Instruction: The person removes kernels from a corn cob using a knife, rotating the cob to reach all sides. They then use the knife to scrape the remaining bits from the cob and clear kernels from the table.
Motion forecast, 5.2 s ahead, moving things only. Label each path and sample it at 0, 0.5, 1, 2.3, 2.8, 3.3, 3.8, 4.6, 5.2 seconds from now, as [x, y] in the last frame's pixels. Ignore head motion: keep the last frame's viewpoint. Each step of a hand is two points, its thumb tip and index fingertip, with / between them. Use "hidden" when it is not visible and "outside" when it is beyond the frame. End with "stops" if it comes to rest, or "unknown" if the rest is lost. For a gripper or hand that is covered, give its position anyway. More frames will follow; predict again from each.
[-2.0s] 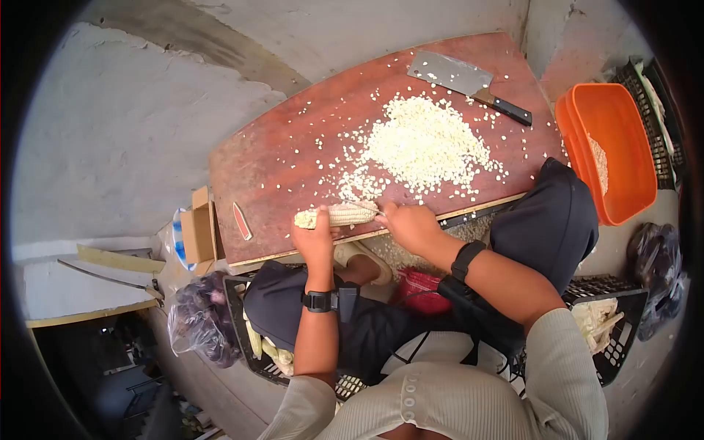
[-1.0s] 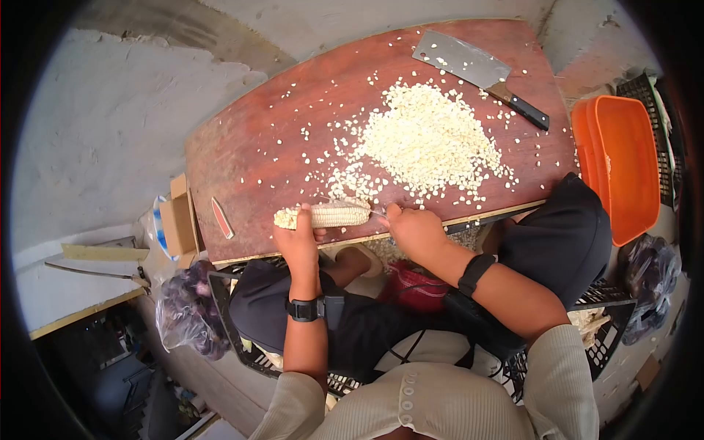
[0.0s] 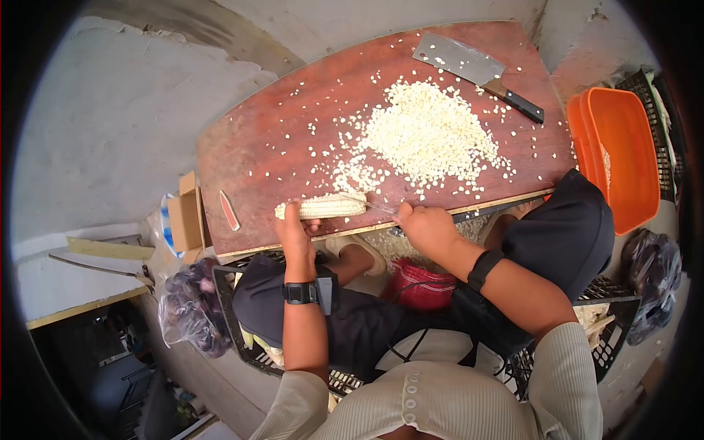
white corn cob: [321, 207] [322, 204] [323, 210] [308, 207] [248, 230] [254, 232] [290, 225] [332, 207] [331, 202]
small paring knife: [381, 208] [374, 201] [368, 195] [370, 179] [345, 219] [351, 200] [378, 150] [351, 208] [356, 216]
left hand: [295, 200]/[300, 201] [299, 195]/[303, 199] [298, 204]/[304, 206] [286, 206]/[287, 209] [227, 238]/[234, 237] [232, 237]/[240, 236] [271, 224]/[269, 215] [327, 213]/[311, 196] [318, 208]/[303, 198]
right hand: [401, 220]/[410, 217] [389, 212]/[401, 211] [378, 213]/[392, 219] [376, 200]/[389, 216] [361, 232]/[376, 227] [368, 217]/[382, 212] [404, 179]/[413, 174] [380, 230]/[380, 214] [377, 233]/[379, 219]

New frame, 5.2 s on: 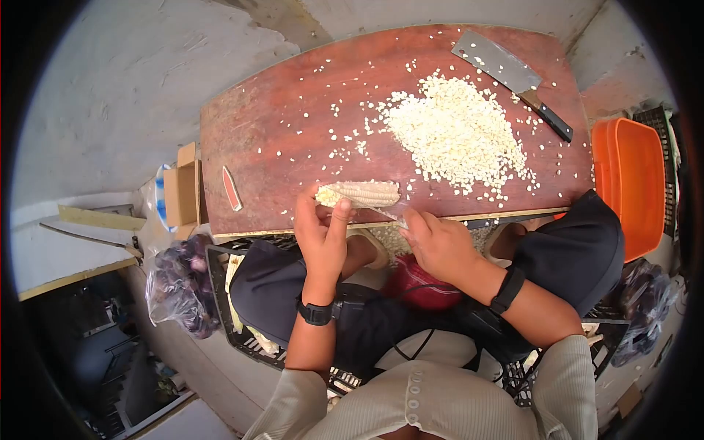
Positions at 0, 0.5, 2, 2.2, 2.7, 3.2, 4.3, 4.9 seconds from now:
small paring knife: [383, 212] [371, 204] [379, 195] [372, 187] [392, 202] [386, 194] [393, 199] [382, 182]
left hand: [343, 199]/[325, 186] [348, 201]/[327, 193] [345, 193]/[329, 189] [346, 196]/[330, 190] [338, 192]/[326, 186] [342, 188]/[329, 192] [347, 184]/[333, 186] [349, 188]/[333, 196]
right hand: [404, 234]/[408, 219] [400, 223]/[407, 216] [395, 214]/[411, 210] [391, 213]/[407, 213] [415, 216]/[429, 210] [401, 211]/[417, 210] [415, 215]/[430, 212] [401, 207]/[413, 208]

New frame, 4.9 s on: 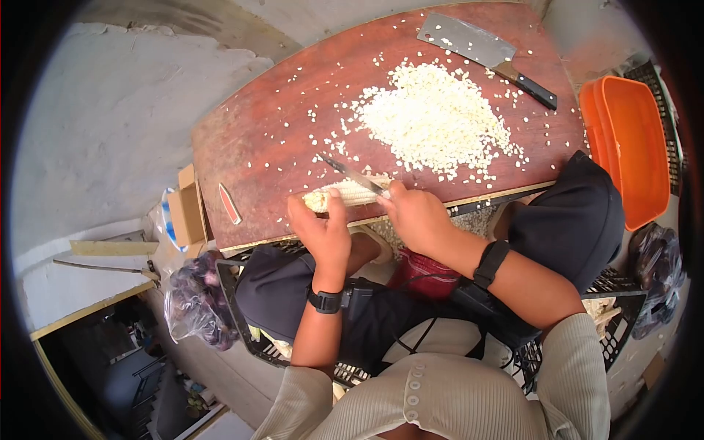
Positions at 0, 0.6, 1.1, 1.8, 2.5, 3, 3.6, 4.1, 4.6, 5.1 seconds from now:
white corn cob: [348, 192] [344, 192] [345, 188] [343, 192] [335, 194] [337, 182] [338, 186] [347, 189] [339, 192] [340, 190]
small paring knife: [361, 179] [394, 194] [387, 188] [365, 172] [393, 196] [394, 191] [378, 185] [376, 176] [400, 195] [393, 190]
left hand: [327, 190]/[313, 200] [320, 187]/[311, 195] [320, 182]/[311, 190] [327, 187]/[314, 196] [308, 185]/[300, 190] [316, 165]/[303, 172] [318, 174]/[302, 176] [333, 176]/[311, 178] [313, 180]/[303, 185] [316, 177]/[304, 181]
right hand: [381, 201]/[396, 200] [408, 204]/[422, 195] [409, 195]/[418, 191] [387, 191]/[398, 192] [413, 207]/[426, 201] [412, 201]/[426, 196] [397, 197]/[411, 196] [393, 199]/[404, 200] [420, 208]/[432, 201] [407, 204]/[422, 200]

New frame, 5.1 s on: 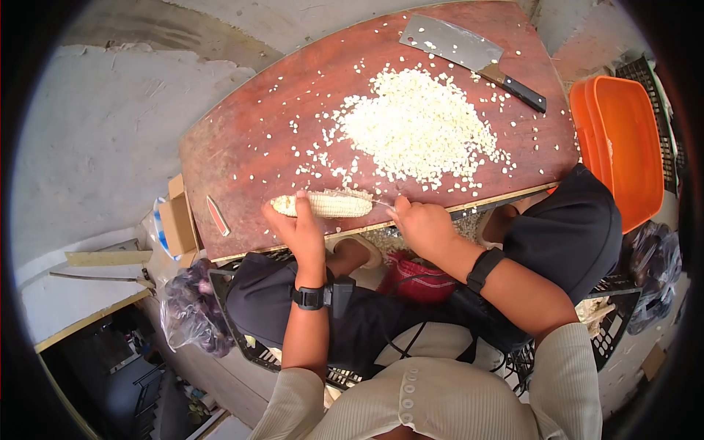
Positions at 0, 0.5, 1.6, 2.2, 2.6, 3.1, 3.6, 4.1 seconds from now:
small paring knife: [376, 201] [360, 188] [378, 210] [356, 192] [354, 181] [367, 206] [369, 208] [357, 183]
left hand: [297, 193]/[286, 197] [318, 198]/[298, 202] [284, 197]/[277, 199] [291, 206]/[278, 212] [301, 213]/[283, 217] [279, 207]/[276, 212] [285, 200]/[286, 206] [288, 201]/[283, 204]
right hand: [391, 215]/[406, 210] [375, 211]/[389, 216] [396, 225]/[411, 221] [373, 211]/[388, 213] [369, 206]/[382, 211] [386, 223]/[400, 219] [386, 221]/[399, 214] [377, 203]/[390, 202]

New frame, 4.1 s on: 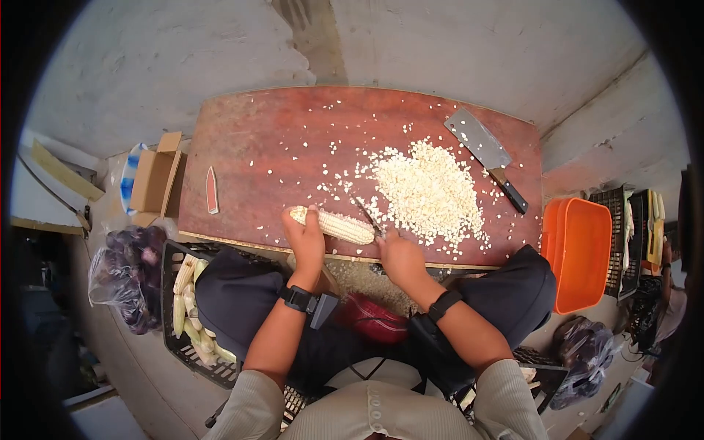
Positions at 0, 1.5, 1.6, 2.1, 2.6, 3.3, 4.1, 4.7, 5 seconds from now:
white corn cob: [333, 225] [351, 241] [353, 239] [356, 235] [355, 236] [352, 236] [358, 231] [348, 231] [349, 232]
small paring knife: [370, 218] [392, 235] [384, 250] [373, 243] [373, 246] [371, 251] [345, 216] [362, 242] [369, 251]
left hand: [308, 208]/[298, 208] [344, 241]/[333, 217] [347, 237]/[335, 216] [347, 231]/[337, 215] [347, 234]/[335, 216] [338, 233]/[328, 219] [345, 230]/[328, 217] [330, 226]/[318, 216] [332, 227]/[320, 216]
right hand: [381, 240]/[390, 244] [404, 264]/[410, 253] [395, 267]/[403, 261] [385, 263]/[393, 256] [382, 263]/[391, 256] [379, 266]/[392, 262] [358, 245]/[370, 246] [372, 260]/[383, 260] [381, 264]/[392, 264]

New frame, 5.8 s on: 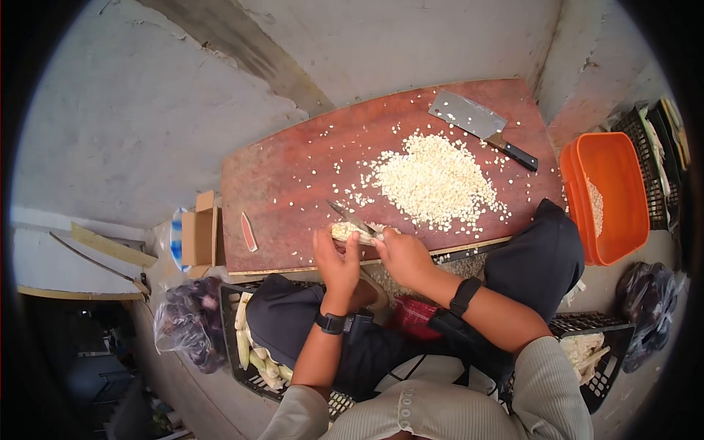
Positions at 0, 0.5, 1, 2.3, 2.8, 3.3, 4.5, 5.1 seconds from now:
small paring knife: [359, 222] [373, 236] [387, 239] [367, 231] [389, 236] [383, 233] [388, 239] [372, 232]
left hand: [355, 232]/[338, 226] [344, 233]/[326, 226] [342, 231]/[326, 225] [350, 238]/[330, 227] [345, 235]/[329, 233] [347, 236]/[330, 231] [340, 232]/[324, 232] [342, 230]/[325, 232]
right hand: [376, 242]/[388, 242] [386, 249]/[400, 245] [400, 248]/[410, 244] [383, 245]/[397, 241] [400, 244]/[414, 239] [391, 242]/[401, 232] [399, 247]/[413, 243] [380, 242]/[394, 239]

